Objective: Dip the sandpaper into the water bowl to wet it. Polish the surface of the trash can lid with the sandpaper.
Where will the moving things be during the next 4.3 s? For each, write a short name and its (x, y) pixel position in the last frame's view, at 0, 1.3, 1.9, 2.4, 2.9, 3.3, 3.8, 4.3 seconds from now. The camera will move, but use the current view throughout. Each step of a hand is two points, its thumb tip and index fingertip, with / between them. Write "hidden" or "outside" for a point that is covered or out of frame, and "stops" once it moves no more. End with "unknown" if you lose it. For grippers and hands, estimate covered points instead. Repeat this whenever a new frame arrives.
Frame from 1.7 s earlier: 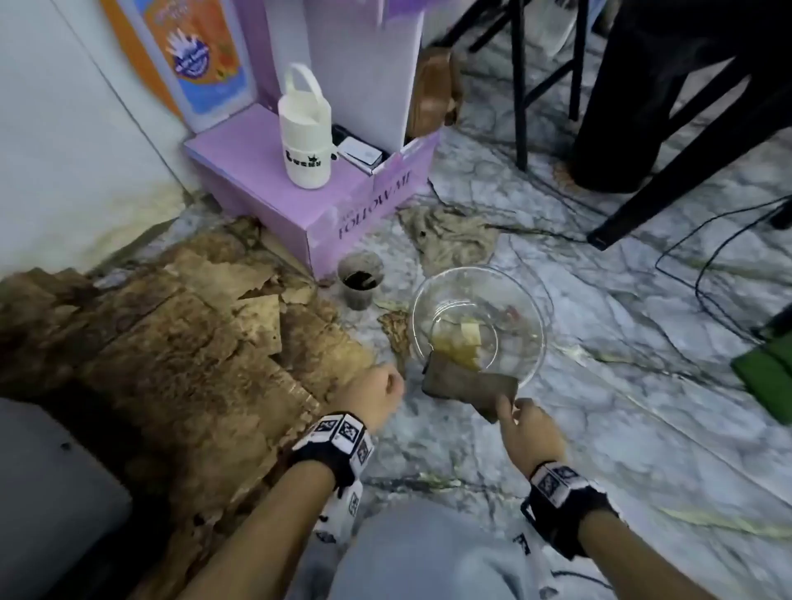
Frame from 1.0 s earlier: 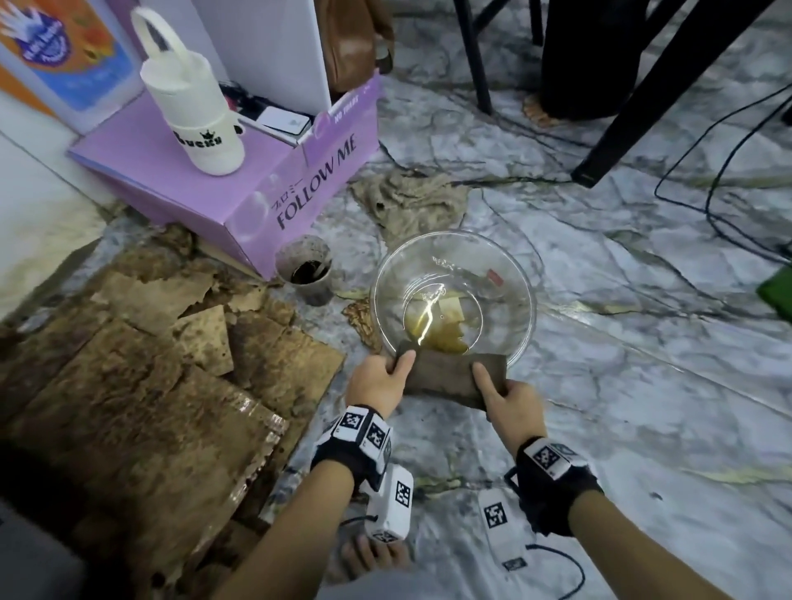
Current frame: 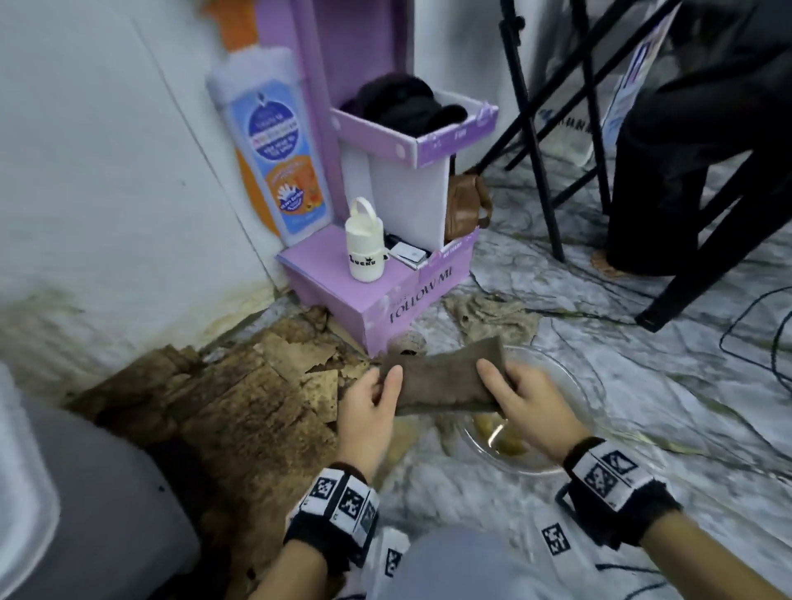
dark brown folded sandpaper: (442, 380) outside outside outside outside outside outside outside
left hand: (397, 366)/(403, 379) outside outside outside outside outside outside outside
right hand: (481, 364)/(502, 402) outside outside/(17, 537) outside outside outside outside outside

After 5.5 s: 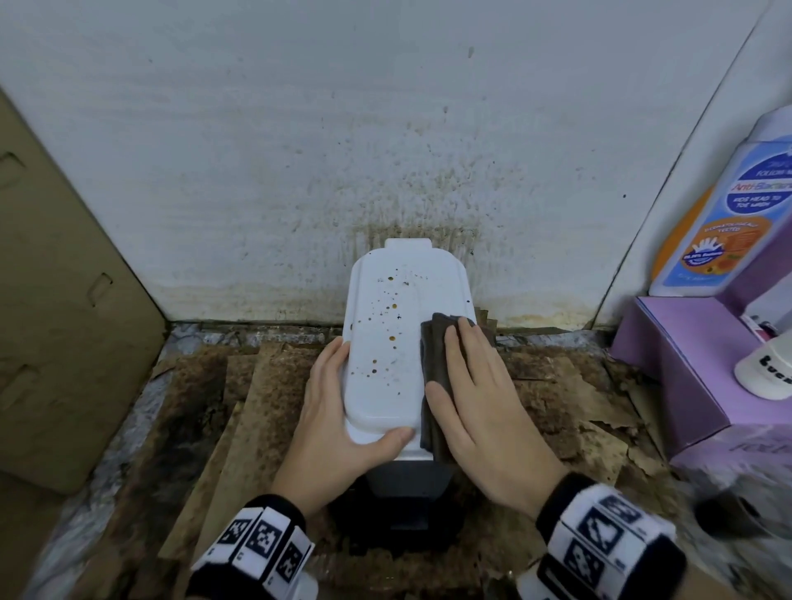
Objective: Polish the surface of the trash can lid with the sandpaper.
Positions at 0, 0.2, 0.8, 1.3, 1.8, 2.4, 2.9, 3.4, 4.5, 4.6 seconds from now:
dark brown folded sandpaper: (442, 381) (441, 383) (449, 324) (453, 372) (447, 302) (447, 317) (444, 315) (441, 279) (445, 308) (440, 290)
right hand: (434, 384)/(452, 326) (432, 384)/(452, 326) (436, 322)/(453, 277) (441, 376)/(460, 316) (431, 300)/(444, 259) (431, 317)/(444, 273) (426, 316)/(439, 271) (420, 277)/(431, 238) (422, 308)/(434, 264) (419, 290)/(432, 250)

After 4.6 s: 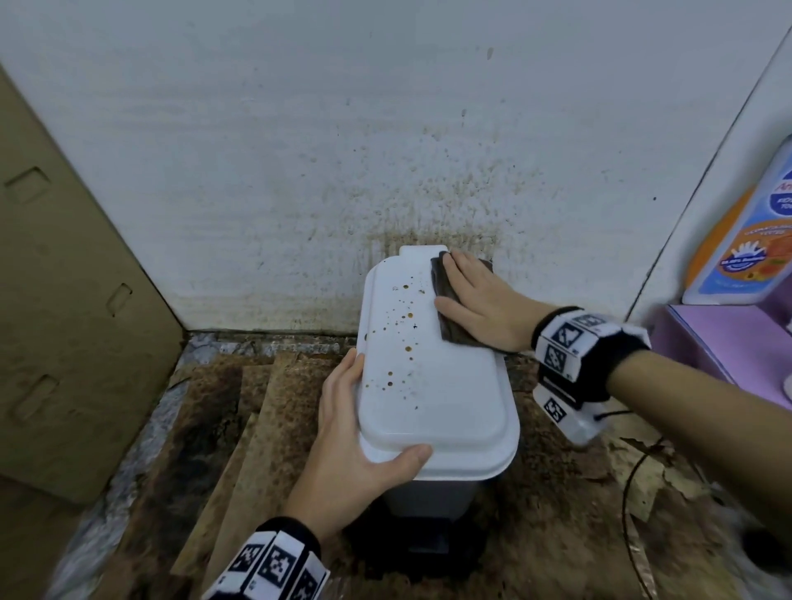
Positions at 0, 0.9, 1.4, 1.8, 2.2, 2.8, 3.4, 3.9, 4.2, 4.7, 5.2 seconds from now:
dark brown folded sandpaper: (460, 299) (474, 412) (471, 365) (465, 318) (473, 373) (477, 407) (466, 317) (474, 406) (471, 394) (461, 293) (459, 284)
right hand: (438, 300)/(451, 258) (456, 426)/(488, 350) (448, 364)/(470, 299) (442, 317)/(459, 267) (453, 376)/(473, 306) (452, 415)/(475, 332) (434, 315)/(454, 266) (473, 429)/(467, 341) (457, 410)/(456, 330) (437, 290)/(442, 250) (436, 280)/(442, 243)

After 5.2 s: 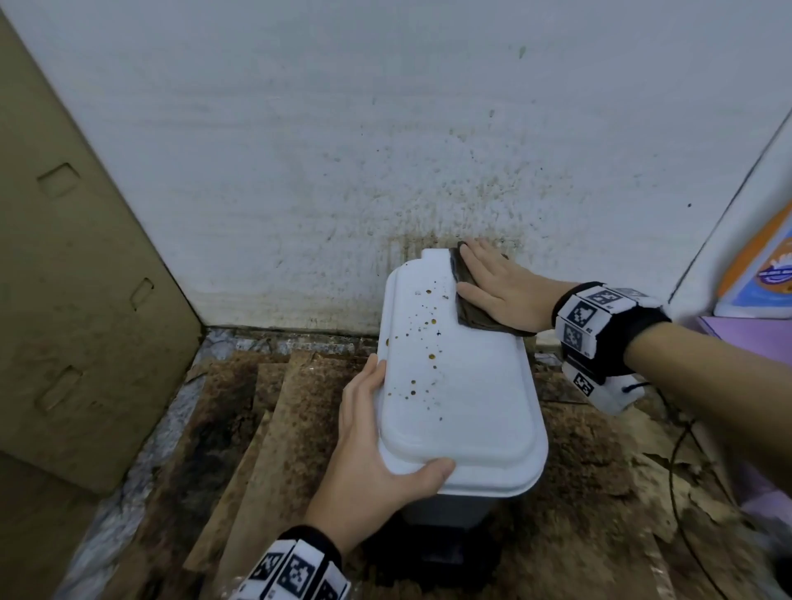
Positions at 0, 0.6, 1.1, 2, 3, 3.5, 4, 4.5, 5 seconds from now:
dark brown folded sandpaper: (483, 291) (492, 421) (492, 368) (492, 405) (419, 401) (433, 394) (427, 388) (417, 322) (420, 286)
left hand: (451, 465)/(391, 365) (449, 465)/(388, 364) (450, 468)/(389, 367) (434, 498)/(355, 351) (424, 495)/(333, 354) (491, 403)/(467, 338) (465, 390)/(447, 333) (442, 322)/(435, 282) (442, 287)/(435, 251)
right hand: (459, 286)/(466, 247) (473, 424)/(480, 350) (467, 367)/(480, 310) (469, 409)/(479, 337) (388, 386)/(408, 329) (501, 391)/(512, 338) (504, 395)/(525, 341) (502, 391)/(526, 333) (500, 386)/(524, 329)

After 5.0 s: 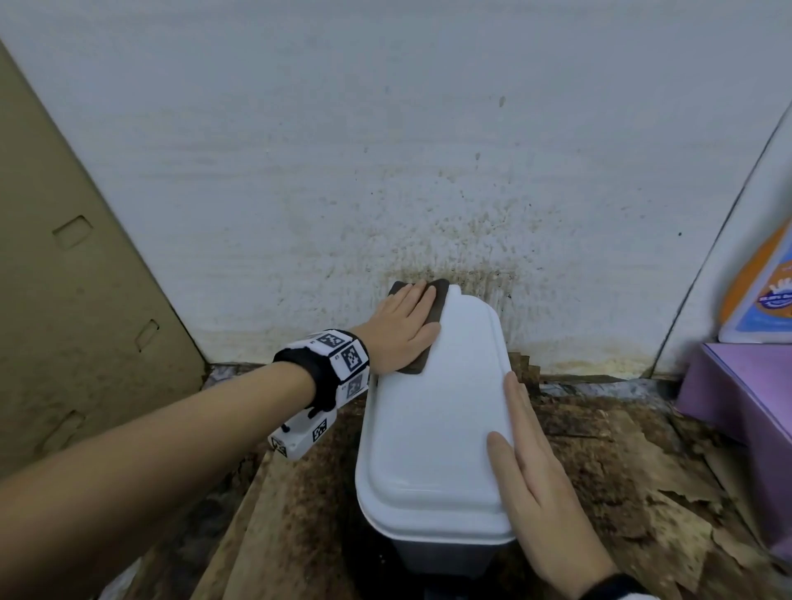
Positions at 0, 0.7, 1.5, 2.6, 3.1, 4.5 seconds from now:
dark brown folded sandpaper: (413, 324) (408, 432) (404, 343) (402, 447) (412, 340) (410, 450)
left hand: (435, 324)/(427, 289) (446, 447)/(433, 379) (432, 344)/(410, 300) (427, 446)/(410, 375) (432, 333)/(423, 298) (444, 447)/(427, 381)

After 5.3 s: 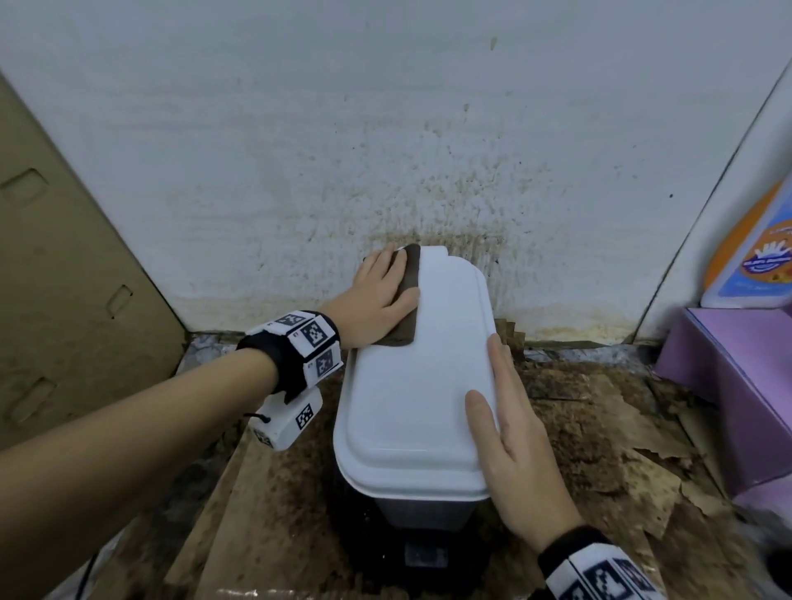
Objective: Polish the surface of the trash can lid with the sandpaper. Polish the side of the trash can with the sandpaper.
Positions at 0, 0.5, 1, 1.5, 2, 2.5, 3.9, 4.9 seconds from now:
dark brown folded sandpaper: (392, 296) (386, 350) (383, 411) (461, 398) (465, 405) (467, 387) (486, 349) (488, 392)
left hand: (414, 290)/(398, 253) (413, 346)/(391, 295) (417, 410)/(395, 342) (514, 400)/(480, 333) (405, 365)/(414, 334) (420, 388)/(407, 335) stops
right hand: (473, 393)/(497, 333) (477, 398)/(497, 338) (482, 393)/(497, 341) (556, 354)/(498, 336) (464, 383)/(463, 336) (445, 392)/(496, 329) (478, 328)/(495, 298) (486, 376)/(503, 334)

